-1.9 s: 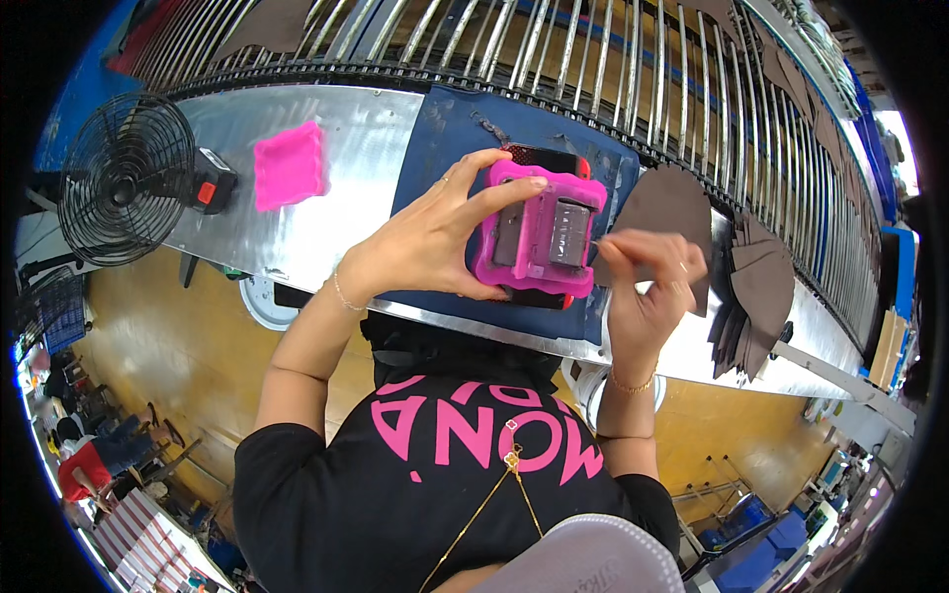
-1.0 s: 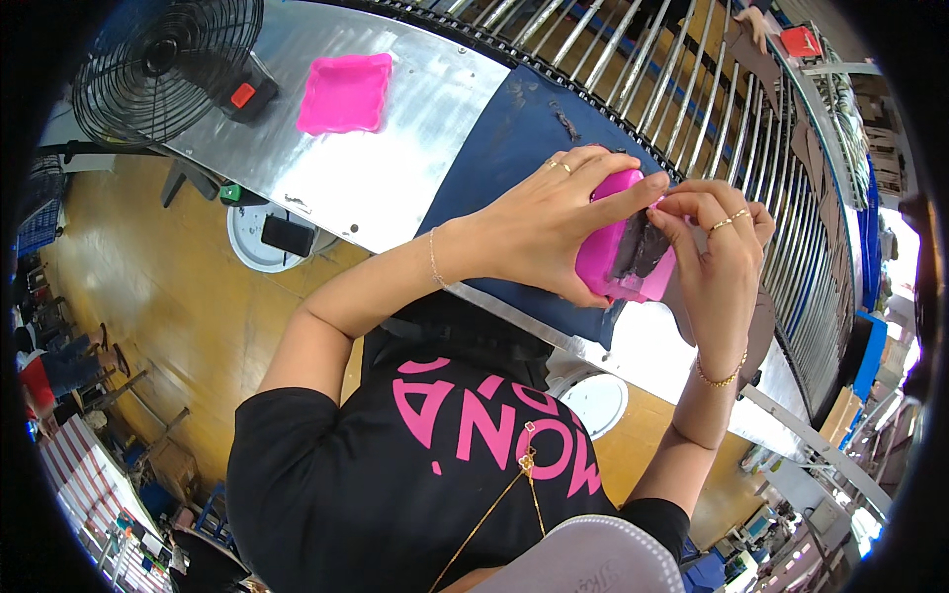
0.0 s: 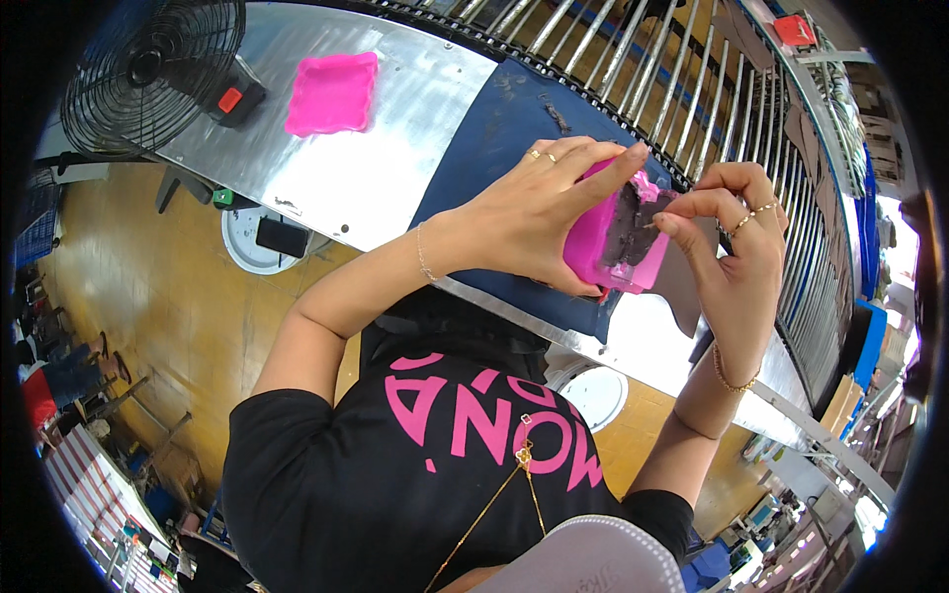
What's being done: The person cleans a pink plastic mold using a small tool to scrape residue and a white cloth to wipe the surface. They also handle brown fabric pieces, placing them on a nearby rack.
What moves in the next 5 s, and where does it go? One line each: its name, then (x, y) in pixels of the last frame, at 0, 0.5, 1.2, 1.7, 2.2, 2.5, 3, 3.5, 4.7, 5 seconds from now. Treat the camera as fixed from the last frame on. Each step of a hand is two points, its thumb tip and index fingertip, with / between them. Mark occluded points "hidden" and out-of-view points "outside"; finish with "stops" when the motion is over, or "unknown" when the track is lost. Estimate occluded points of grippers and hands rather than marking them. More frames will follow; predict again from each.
pink plastic roller box with hinged lid: (617, 231) (614, 223) (632, 226) (645, 229) (675, 244) (674, 244) (677, 241) (666, 229) (652, 220) (604, 217)
thin wooden pick: (651, 225) (651, 216) (663, 243) (639, 226) (664, 222) (656, 213) (643, 222) (631, 230) (658, 177) (632, 173)
left hand: (591, 289)/(646, 147) (578, 283)/(620, 137) (543, 278)/(576, 119) (535, 274)/(572, 120) (517, 267)/(536, 98) (515, 267)/(525, 94) (516, 272)/(533, 99) (517, 280)/(548, 109) (570, 207)/(595, 205) (487, 280)/(484, 137)
right hand: (660, 221)/(674, 209) (671, 215)/(689, 204) (675, 240)/(686, 250) (651, 230)/(663, 237) (685, 240)/(697, 245) (683, 232)/(695, 238) (668, 235)/(681, 244) (649, 238)/(665, 245) (677, 178)/(678, 179) (649, 171)/(668, 167)

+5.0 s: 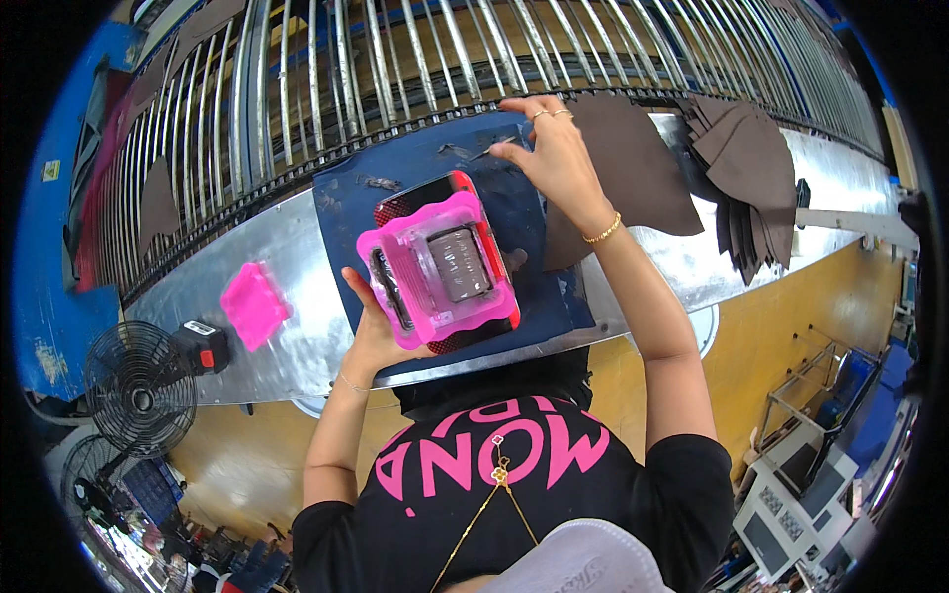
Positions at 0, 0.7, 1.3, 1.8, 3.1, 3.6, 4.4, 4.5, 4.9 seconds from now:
stack of brown fabric pieces: (620, 163) (620, 163) (620, 163) (613, 166) (679, 148) hidden hidden hidden hidden
left hand: (450, 348)/(338, 268) (436, 347)/(326, 266) (416, 352)/(305, 278) (393, 351)/(298, 284) (354, 305)/(289, 268) (315, 305)/(263, 274) (330, 322)/(267, 294) (328, 322)/(266, 296) (343, 332)/(283, 302)
right hand: (503, 132)/(517, 108) (512, 168)/(501, 187) (640, 167)/(658, 145) (671, 191)/(689, 190) (723, 334)/(726, 325) (561, 381)/(557, 381) (577, 366)/(574, 364) (582, 365)/(580, 362) (587, 367)/(596, 356)

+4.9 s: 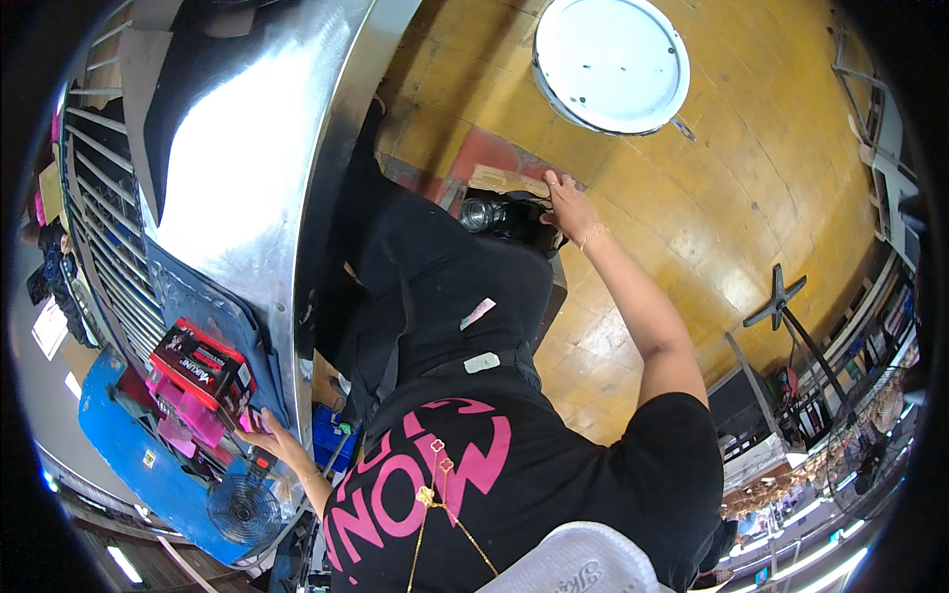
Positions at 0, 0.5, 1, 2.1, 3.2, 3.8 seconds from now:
left hand: (262, 411)/(231, 422) (272, 423)/(237, 431) (278, 431)/(242, 438) (483, 214)/(473, 196) (466, 241)/(465, 208) (471, 230)/(469, 202)
right hand: (549, 204)/(548, 183) (512, 227)/(515, 232) (512, 225)/(515, 228) (513, 219)/(515, 220) (542, 266)/(541, 265) (521, 246)/(525, 241)

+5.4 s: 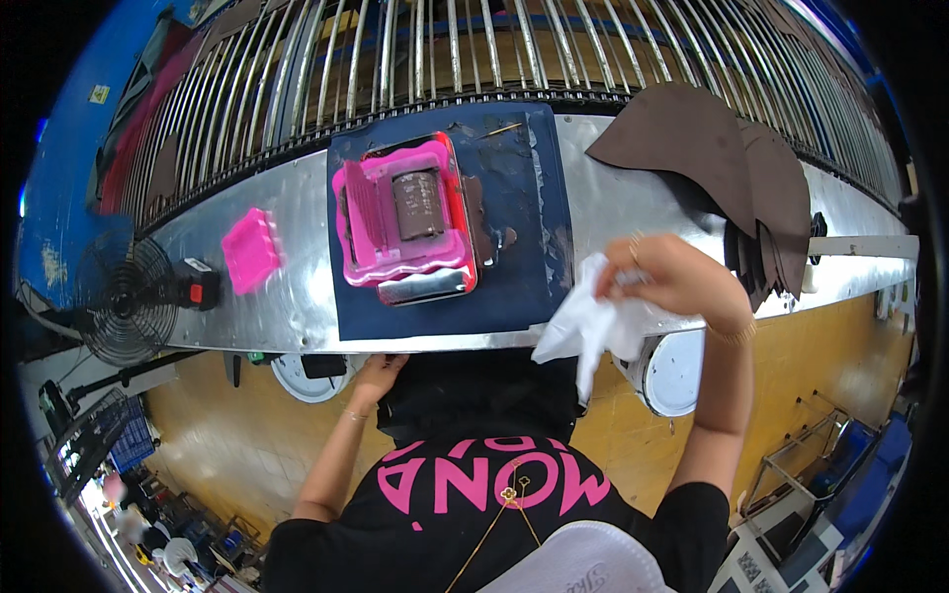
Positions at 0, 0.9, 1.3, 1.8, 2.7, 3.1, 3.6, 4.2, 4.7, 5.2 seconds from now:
white cloth: (593, 319) (490, 218) stops
left hand: (407, 354)/(399, 348) (416, 359)/(410, 350) (415, 358)/(409, 350) (414, 359)/(406, 350) (417, 358)/(408, 350) (411, 384)/(403, 371) (347, 400)/(315, 320) (396, 315)/(329, 180) (418, 299)/(319, 163) (378, 321)/(294, 204)
right hand: (614, 297)/(602, 291) (493, 207)/(497, 176) (498, 248)/(482, 196) (500, 251)/(482, 198) (504, 245)/(482, 199) (516, 248)/(489, 196) (550, 253)/(544, 204) (528, 150)/(528, 138) (533, 133)/(537, 127) (539, 147)/(530, 131)

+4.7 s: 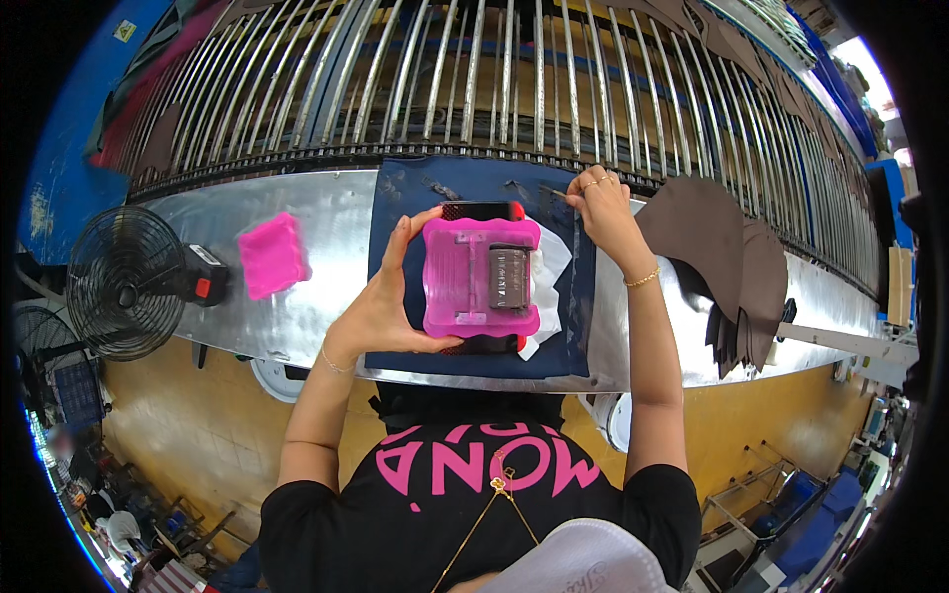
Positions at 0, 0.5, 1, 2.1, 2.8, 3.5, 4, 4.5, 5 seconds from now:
thin wooden pick: (558, 193) (588, 240) (531, 274) (537, 265) (527, 260) (530, 262) (514, 260) (531, 287) (533, 298)
left hand: (457, 345)/(406, 211) (420, 361)/(345, 229) (390, 310)/(357, 219) (406, 305)/(373, 221) stops
right hand: (571, 199)/(574, 194) (600, 241)/(597, 226) (531, 276)/(550, 264) (539, 268)/(557, 257) (533, 260)/(549, 250) (533, 264)/(551, 256) (535, 266)/(548, 259) (527, 282)/(538, 274) (524, 296)/(539, 284)

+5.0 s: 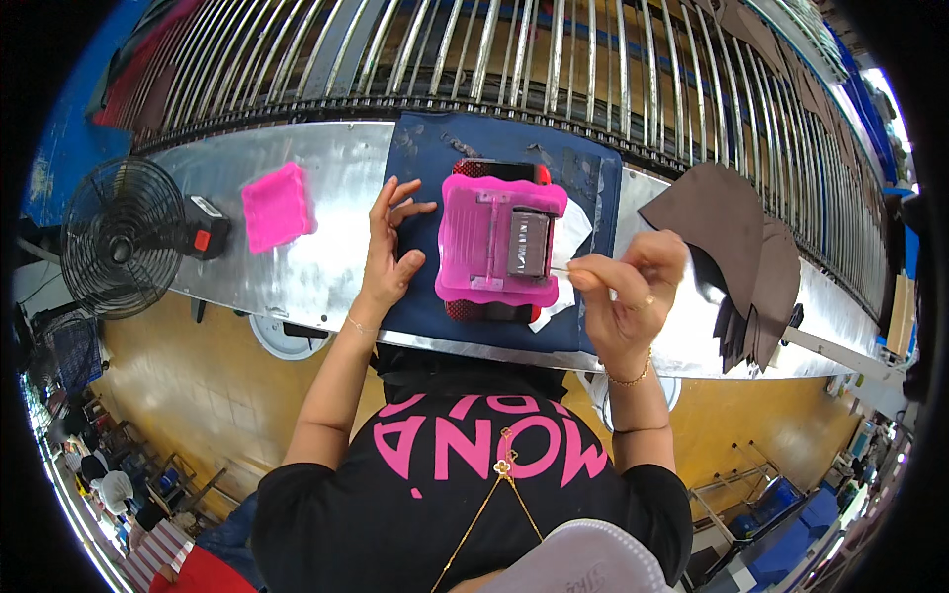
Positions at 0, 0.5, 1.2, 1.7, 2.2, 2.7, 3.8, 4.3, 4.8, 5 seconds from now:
thin wooden pick: (559, 268) (563, 221) (559, 226) (528, 222) (526, 276) (531, 233) (564, 244) (548, 239) (571, 238) (555, 238)
right hand: (548, 266)/(565, 255) (557, 224)/(576, 215) (556, 234)/(573, 223) (530, 232)/(542, 220) (532, 300)/(538, 285) (532, 255)/(543, 240) (569, 242)/(586, 235) (551, 238)/(565, 231) (568, 230)/(586, 228) (559, 235)/(576, 230)

